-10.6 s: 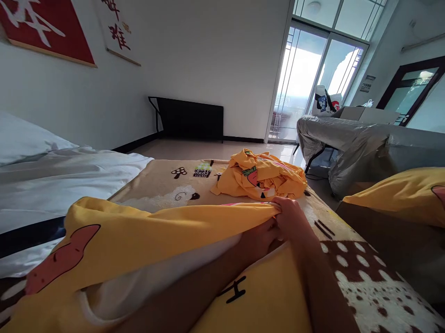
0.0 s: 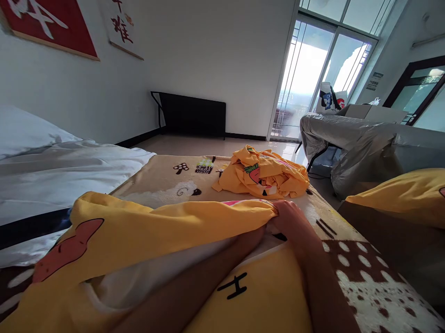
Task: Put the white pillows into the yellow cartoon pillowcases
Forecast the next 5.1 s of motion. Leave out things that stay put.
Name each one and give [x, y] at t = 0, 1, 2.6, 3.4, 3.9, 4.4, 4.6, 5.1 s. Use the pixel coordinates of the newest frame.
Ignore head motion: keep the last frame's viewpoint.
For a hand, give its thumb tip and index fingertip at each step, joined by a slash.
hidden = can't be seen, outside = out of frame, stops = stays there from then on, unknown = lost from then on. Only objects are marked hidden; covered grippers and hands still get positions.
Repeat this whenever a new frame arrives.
yellow rabbit-print pillowcase: [188, 231] [188, 232] [182, 230] hidden outside hidden hidden outside
right hand: [276, 217]/[271, 219] [276, 218]/[271, 220] [285, 208]/[286, 209] outside/[425, 136] outside outside/[437, 141] [350, 142]/[336, 155] [298, 155]/[295, 158]

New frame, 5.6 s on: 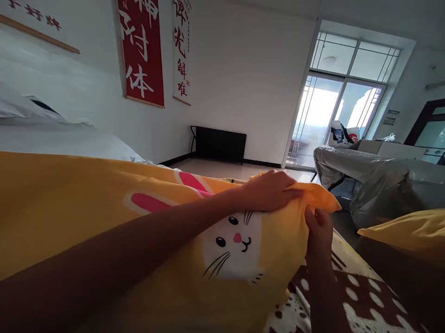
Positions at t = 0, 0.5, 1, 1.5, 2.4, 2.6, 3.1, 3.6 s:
yellow rabbit-print pillowcase: [174, 277] [176, 296] [167, 303] [165, 299] [164, 310] [167, 316] [169, 313] [164, 295]
left hand: [303, 192]/[286, 202] [320, 200]/[307, 208] [292, 243]/[280, 232] [286, 239]/[276, 229] [308, 225]/[297, 228] [309, 237]/[301, 232] [335, 225]/[312, 223] [312, 181]/[308, 182]
right hand: [303, 204]/[299, 203] [312, 213]/[311, 219] [311, 215]/[309, 215] [316, 212]/[311, 208] [328, 215]/[320, 203] [327, 213]/[324, 206] [331, 212]/[324, 214] [302, 218]/[298, 214]

